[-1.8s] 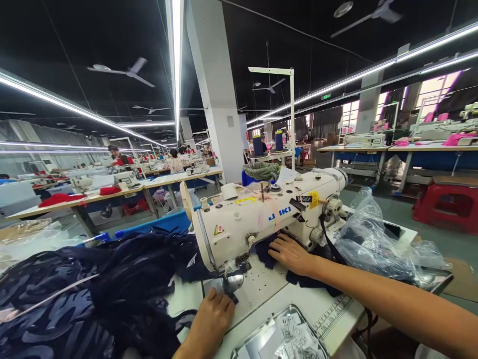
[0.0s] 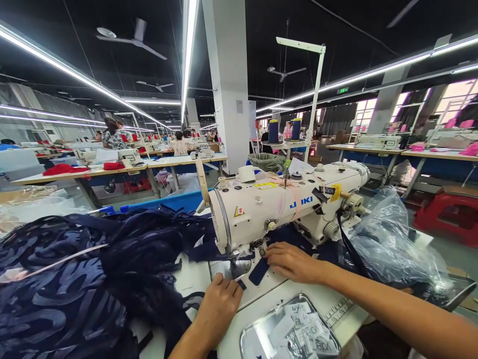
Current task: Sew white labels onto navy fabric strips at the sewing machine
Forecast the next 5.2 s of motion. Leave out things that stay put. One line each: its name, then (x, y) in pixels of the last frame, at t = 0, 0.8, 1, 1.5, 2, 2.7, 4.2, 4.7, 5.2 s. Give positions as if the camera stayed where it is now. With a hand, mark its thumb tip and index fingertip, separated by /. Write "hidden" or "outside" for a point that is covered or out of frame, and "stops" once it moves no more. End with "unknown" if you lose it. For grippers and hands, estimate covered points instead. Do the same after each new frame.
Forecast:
short navy fabric strip: (259, 271) (263, 270) (262, 269) (268, 279) (263, 275) (256, 278) (261, 275) stops
right hand: (274, 267)/(269, 268) (268, 284)/(268, 279) (265, 284)/(269, 283) (278, 281)/(261, 280) (266, 270)/(259, 279) (261, 274)/(250, 281) (281, 250)/(278, 256) (292, 252)/(287, 255) (326, 262)/(326, 267)

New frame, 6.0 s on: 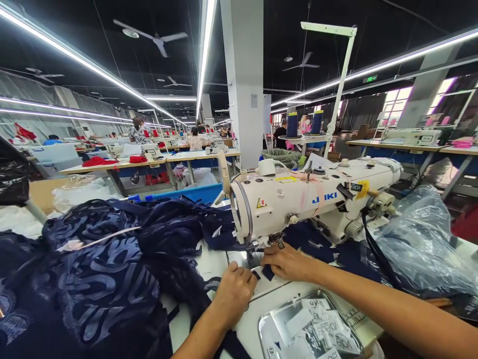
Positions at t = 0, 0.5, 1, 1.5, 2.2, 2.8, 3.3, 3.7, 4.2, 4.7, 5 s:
short navy fabric strip: (268, 271) (267, 273) (260, 269) (260, 273) (257, 276) (254, 261) (253, 259) (252, 257) (253, 257) (247, 263) (251, 260)
navy garment strap: (255, 275) (256, 274) (255, 271) (254, 271) (252, 276) (221, 280) (222, 278) (222, 275) (220, 274) (238, 257) (240, 260)
left hand: (249, 275)/(250, 288) (249, 275)/(250, 287) (252, 274)/(255, 278) (256, 278)/(256, 282) (252, 281)/(251, 291) (252, 279)/(261, 283) (250, 278)/(261, 279) (251, 273)/(261, 274) (250, 271)/(258, 273) (232, 269)/(246, 261) (238, 281)/(253, 268)
right hand: (273, 262)/(265, 266) (265, 273)/(264, 269) (266, 266)/(267, 273) (265, 266)/(264, 273) (270, 288)/(262, 282) (272, 265)/(256, 266) (271, 260)/(255, 263) (270, 258)/(253, 260) (267, 259)/(254, 258) (263, 273)/(251, 267) (263, 270)/(251, 266)

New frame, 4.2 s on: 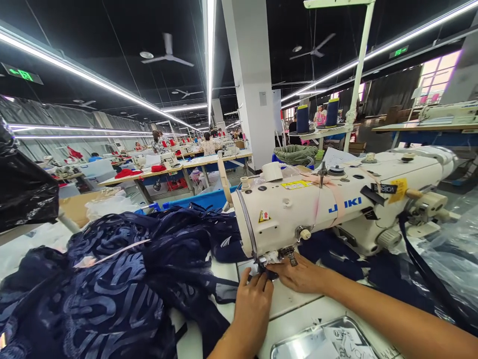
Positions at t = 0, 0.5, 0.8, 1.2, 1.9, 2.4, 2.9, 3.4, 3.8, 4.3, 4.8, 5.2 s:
short navy fabric strip: (264, 270) (258, 277) (262, 273) (256, 278) (261, 272) (261, 270) (261, 271) (259, 272) hidden hidden hidden hidden
navy garment strap: (229, 289) (247, 271) (250, 273) (245, 279) (249, 268) (249, 267) (248, 266) (244, 265) (240, 257) (238, 256) (237, 252) (237, 252)
left hand: (261, 287)/(270, 289) (241, 284)/(256, 276) (248, 298)/(265, 283) (231, 282)/(245, 277) (246, 293)/(262, 283) (242, 297)/(264, 282) (241, 290)/(262, 276) (244, 282)/(248, 272) (246, 272)/(254, 265) (247, 272)/(254, 268) (251, 266)/(253, 266) (249, 266)/(252, 264)
right hand: (279, 273)/(265, 271) (275, 290)/(263, 282) (276, 286)/(263, 280) (278, 283)/(272, 287) (279, 285)/(266, 286) (279, 285)/(267, 284) (276, 286)/(263, 276) (273, 277)/(268, 263) (290, 287)/(281, 283) (291, 289)/(281, 290) (287, 289)/(277, 285) (288, 274)/(279, 278)

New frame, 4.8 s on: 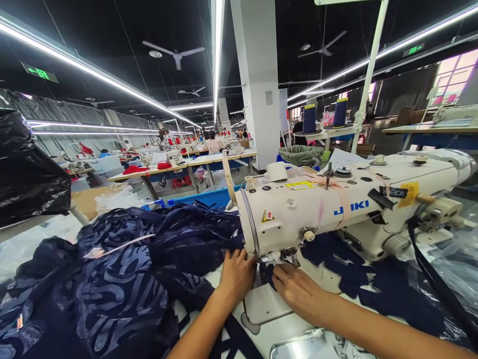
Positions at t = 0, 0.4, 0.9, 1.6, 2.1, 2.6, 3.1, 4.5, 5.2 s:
short navy fabric strip: (269, 273) (271, 271) (275, 269) (282, 268) stops
white printed label: hidden hidden hidden hidden hidden hidden (305, 310) (256, 295) (261, 298)
navy garment strap: (239, 250) (239, 251) (235, 251) (228, 257) hidden hidden hidden hidden hidden
navy garment strap: (240, 339) (240, 339) (240, 339) outside (261, 348) outside (265, 305) (256, 313) (260, 314)
left hand: (253, 265)/(254, 265) (250, 264)/(253, 263) (239, 276)/(244, 281) (233, 339)/(239, 347) (253, 290)/(254, 296) (222, 347)/(239, 346) (241, 303)/(255, 307) (261, 304)/(256, 310) (265, 302)/(257, 307)
right hand: (288, 289)/(278, 285) (289, 274)/(280, 278) (287, 279)/(285, 273) (312, 295)/(309, 302) (328, 345)/(336, 353) outside (311, 306)/(311, 311) (258, 289)/(262, 293) (264, 293)/(267, 300)

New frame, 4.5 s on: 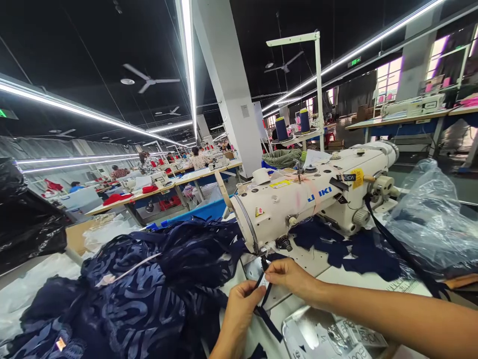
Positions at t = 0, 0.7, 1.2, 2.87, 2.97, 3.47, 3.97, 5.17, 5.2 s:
short navy fabric strip: (276, 257) (276, 257) (276, 257) (276, 257) (276, 257) (276, 257) (276, 257) (268, 265) (268, 265)
navy garment strap: (265, 294) (268, 295) (263, 295) hidden (270, 261) (272, 275) (270, 277) (273, 283) (273, 283)
left hand: (268, 287)/(265, 296) (271, 285)/(266, 294) (264, 285)/(266, 279) unknown
right hand: (264, 277)/(267, 281) (269, 279)/(273, 285) (271, 273)/(278, 279) (311, 239)/(303, 240) (313, 234)/(306, 237) (296, 250)/(292, 252) (297, 276)/(298, 270) (276, 273)/(276, 281) (276, 273)/(277, 281)

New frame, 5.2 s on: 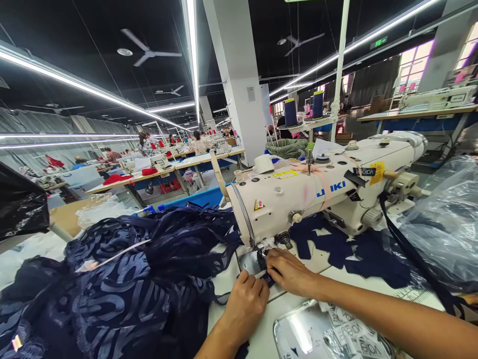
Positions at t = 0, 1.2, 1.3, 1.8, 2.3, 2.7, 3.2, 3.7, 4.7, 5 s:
navy garment strap: (267, 280) (268, 281) (268, 281) (266, 288) (267, 286) (231, 281) (231, 278) (232, 274) (248, 263) (248, 263)
left hand: (262, 285)/(265, 290) (262, 283)/(264, 292) (262, 284)/(264, 292) (259, 299)/(265, 302) (258, 302)/(267, 306) (261, 284)/(273, 282) (261, 278)/(271, 278) (261, 270)/(271, 270) (244, 273)/(255, 261) (261, 269)/(262, 276)
right hand: (270, 269)/(270, 277) (279, 277)/(271, 286) (278, 278)/(272, 287) (278, 281)/(272, 284) (283, 286)/(270, 281) (281, 265)/(268, 266) (284, 263)/(265, 261) (281, 259)/(265, 260) (274, 272)/(264, 271) (275, 268)/(266, 273)

